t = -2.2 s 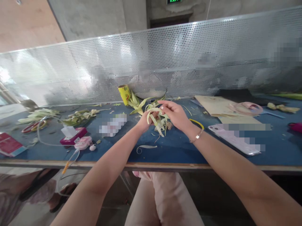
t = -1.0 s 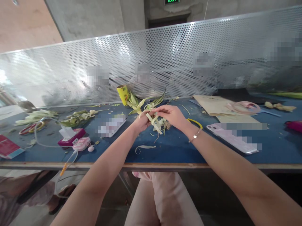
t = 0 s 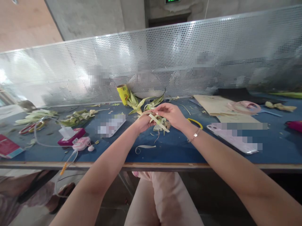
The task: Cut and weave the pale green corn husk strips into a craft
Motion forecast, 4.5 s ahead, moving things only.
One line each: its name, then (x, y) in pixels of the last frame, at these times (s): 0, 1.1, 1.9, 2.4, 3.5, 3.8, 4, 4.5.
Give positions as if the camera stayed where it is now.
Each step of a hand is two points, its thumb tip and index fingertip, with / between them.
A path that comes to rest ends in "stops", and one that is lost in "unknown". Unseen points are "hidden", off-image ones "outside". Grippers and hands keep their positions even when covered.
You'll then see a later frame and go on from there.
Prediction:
pale green woven corn husk strips: (158, 119) (157, 118) (157, 117) (156, 117) (162, 115) (161, 115) (158, 113) (155, 112)
left hand: (159, 114)/(158, 114) (160, 110)/(156, 113) (158, 122)/(159, 121) (162, 122)/(159, 121) (162, 112)/(157, 117) (158, 112)/(156, 114) (155, 111)/(154, 112) (152, 106)/(150, 112)
right hand: (155, 112)/(156, 111) (159, 106)/(157, 113) (153, 119)/(152, 116) (155, 115)/(156, 117) (167, 100)/(169, 105) (164, 102)/(168, 105) (162, 103)/(165, 107) (159, 104)/(162, 109)

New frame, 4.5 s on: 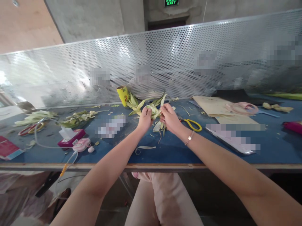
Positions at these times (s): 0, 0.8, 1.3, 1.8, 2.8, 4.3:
pale green woven corn husk strips: (155, 113) (164, 114) (155, 111) (156, 112) (156, 113) (153, 112)
left hand: (152, 107)/(150, 113) (160, 114)/(157, 115) (144, 106)/(143, 108) (149, 110)/(150, 110) (156, 110)/(154, 114) (149, 107)/(148, 112)
right hand: (159, 105)/(162, 110) (182, 94)/(184, 100) (172, 96)/(175, 103) (162, 103)/(163, 110) (157, 108)/(162, 114) (156, 109)/(158, 114)

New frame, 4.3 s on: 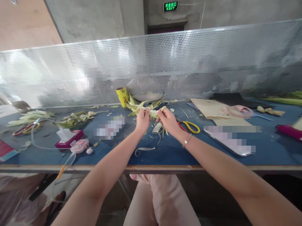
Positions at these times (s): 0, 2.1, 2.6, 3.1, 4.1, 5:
right hand: (156, 111)/(158, 116) (158, 108)/(162, 112) (162, 105)/(165, 110) (161, 104)/(165, 110) (157, 112)/(159, 115) (153, 114)/(156, 118)

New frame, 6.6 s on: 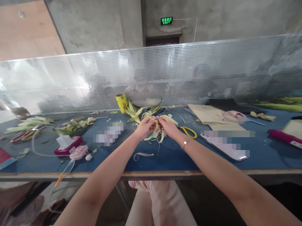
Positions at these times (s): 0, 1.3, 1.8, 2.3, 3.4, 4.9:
pale green woven corn husk strips: (157, 124) (151, 120) (150, 119) (157, 121) (158, 125) (156, 124)
right hand: (156, 116)/(158, 122) (153, 118)/(155, 123) (154, 117)/(155, 122) (159, 116)/(165, 121) (157, 116)/(160, 122) (163, 111)/(160, 113)

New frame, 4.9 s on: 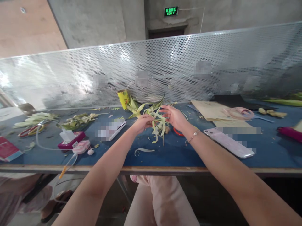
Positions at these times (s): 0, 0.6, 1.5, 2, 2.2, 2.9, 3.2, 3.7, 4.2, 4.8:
left hand: (156, 118)/(154, 120) (153, 116)/(152, 118) (161, 124)/(156, 128) (162, 124)/(157, 129) (161, 121)/(157, 126) (160, 121)/(158, 125) (152, 115)/(147, 120) (153, 117)/(146, 120) (157, 125)/(156, 125) (159, 126)/(156, 127)
right hand: (165, 107)/(162, 109) (155, 124)/(149, 122) (154, 118)/(155, 118) (155, 117)/(157, 117) (156, 116)/(158, 115) (155, 116)/(156, 119) (155, 119)/(159, 124) (159, 119)/(158, 116) (159, 120)/(156, 113) (161, 110)/(163, 111)

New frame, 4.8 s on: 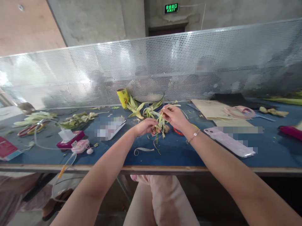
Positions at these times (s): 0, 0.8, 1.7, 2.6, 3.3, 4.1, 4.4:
left hand: (159, 125)/(156, 126) (155, 118)/(157, 126) (155, 115)/(157, 122) (158, 123)/(158, 127) (158, 123)/(158, 127) (154, 121)/(156, 118) (157, 118)/(152, 115)
right hand: (161, 109)/(162, 110) (158, 114)/(154, 115) (154, 122)/(156, 127) (160, 110)/(160, 105) (158, 113)/(157, 115) (157, 114)/(160, 119) (160, 112)/(161, 117)

